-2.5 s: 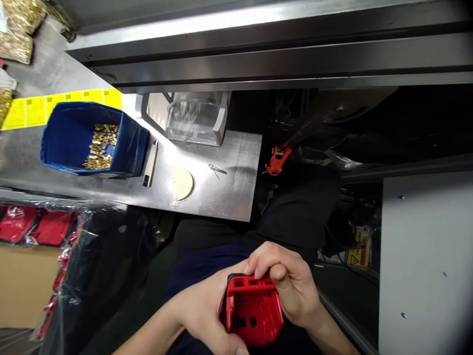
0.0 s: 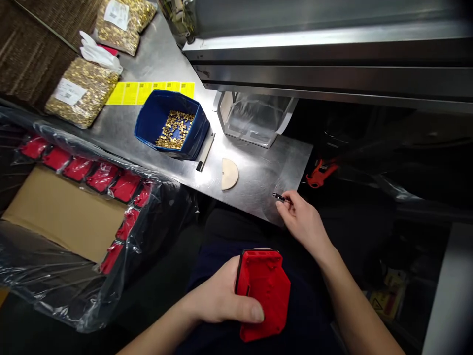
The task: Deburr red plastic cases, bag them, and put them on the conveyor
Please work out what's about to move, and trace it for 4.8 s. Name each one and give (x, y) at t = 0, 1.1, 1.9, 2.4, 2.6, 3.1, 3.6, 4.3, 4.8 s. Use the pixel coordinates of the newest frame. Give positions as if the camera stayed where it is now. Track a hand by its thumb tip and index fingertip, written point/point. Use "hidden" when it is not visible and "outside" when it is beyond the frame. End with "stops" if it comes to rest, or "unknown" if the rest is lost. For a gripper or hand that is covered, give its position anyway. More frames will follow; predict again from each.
red and black plastic case: (264, 294) (274, 288) (273, 289) (270, 288) (265, 277) (263, 263) (269, 276) (269, 280) (293, 297)
metal nail clipper: (281, 198) (285, 265) (274, 257) (276, 197) (278, 243) (263, 267) (313, 211) (270, 177) (270, 177)
left hand: (265, 324)/(283, 273) (294, 317)/(298, 279) (287, 308)/(285, 297) (279, 308)/(286, 291) (271, 325)/(270, 242) (285, 343)/(272, 245) (276, 320)/(272, 240) outside/(277, 239) outside/(320, 292)
right hand: (279, 205)/(281, 204) (287, 277)/(279, 267) (290, 270)/(278, 255) (273, 202)/(275, 198) (277, 248)/(273, 242) (263, 272)/(253, 272) (314, 219)/(307, 210) (297, 229)/(288, 226) (294, 271)/(287, 280)

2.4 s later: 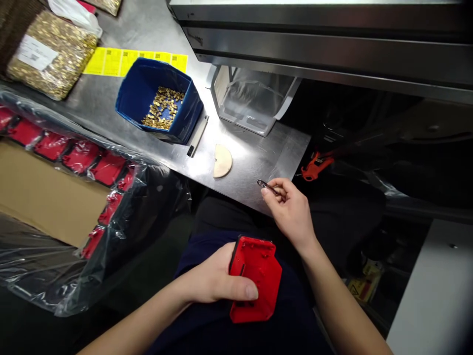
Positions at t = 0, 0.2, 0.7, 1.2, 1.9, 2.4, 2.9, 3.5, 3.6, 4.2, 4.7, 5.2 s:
red and black plastic case: (255, 278) (251, 267) (250, 253) (256, 266) (255, 270) (278, 287) (275, 280) (265, 269) (257, 259) (279, 244) (282, 244) (282, 234)
metal nail clipper: (268, 187) (266, 233) (249, 257) (305, 202) (264, 167) stops
left hand: (263, 299)/(271, 281) (253, 316)/(258, 233) (267, 331)/(261, 235) (259, 310)/(261, 231) (263, 344)/(266, 229) (290, 353)/(305, 282) (278, 327)/(277, 282) (269, 298)/(279, 274) (253, 255)/(276, 244) (273, 230)/(275, 196) (271, 211)/(282, 203) (274, 223)/(273, 197)
right hand: (265, 192)/(267, 189) (266, 238)/(262, 233) (249, 262)/(239, 262) (305, 211)/(298, 202) (288, 221)/(279, 217) (281, 262)/(273, 271) (280, 254)/(271, 263) (277, 245)/(260, 240) (292, 220)/(281, 219) (279, 272)/(276, 277) (277, 276)/(274, 273) (279, 261)/(276, 256)

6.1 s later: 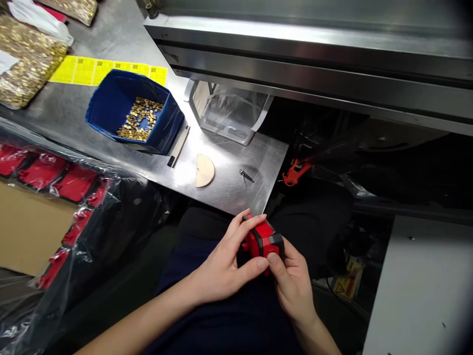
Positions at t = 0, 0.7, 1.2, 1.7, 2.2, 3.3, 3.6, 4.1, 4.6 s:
red and black plastic case: (264, 243) (255, 252) (256, 251) (252, 248) (250, 245) (251, 267) (251, 259) (248, 253) (245, 243)
left hand: (266, 261)/(263, 219) (243, 220)/(266, 227) (256, 229)/(266, 230) (248, 222)/(260, 220) (238, 212)/(257, 218) (260, 246)/(272, 232) (253, 239)/(262, 222) (250, 229)/(258, 228) (242, 219)/(246, 226)
right hand: (266, 254)/(260, 240) (256, 255)/(250, 240) (255, 247)/(248, 234) (250, 274)/(243, 244) (253, 260)/(249, 266) (253, 253)/(244, 253) (257, 242)/(248, 253) (259, 238)/(245, 246) (241, 254)/(244, 266)

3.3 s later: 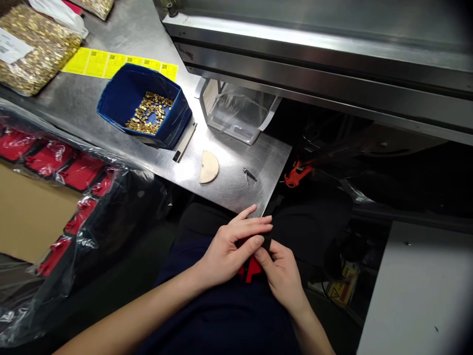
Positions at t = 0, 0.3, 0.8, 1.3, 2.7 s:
red and black plastic case: (253, 260) (253, 253) (249, 248) (246, 239) (204, 213)
left hand: (262, 240)/(274, 228) (255, 234)/(264, 218) (252, 224)/(259, 224) (244, 215)/(247, 222) (146, 227)/(197, 193)
right hand: (255, 248)/(245, 247) (259, 237)/(249, 247) (261, 234)/(246, 242) (242, 249)/(245, 261) (219, 207)/(212, 202)

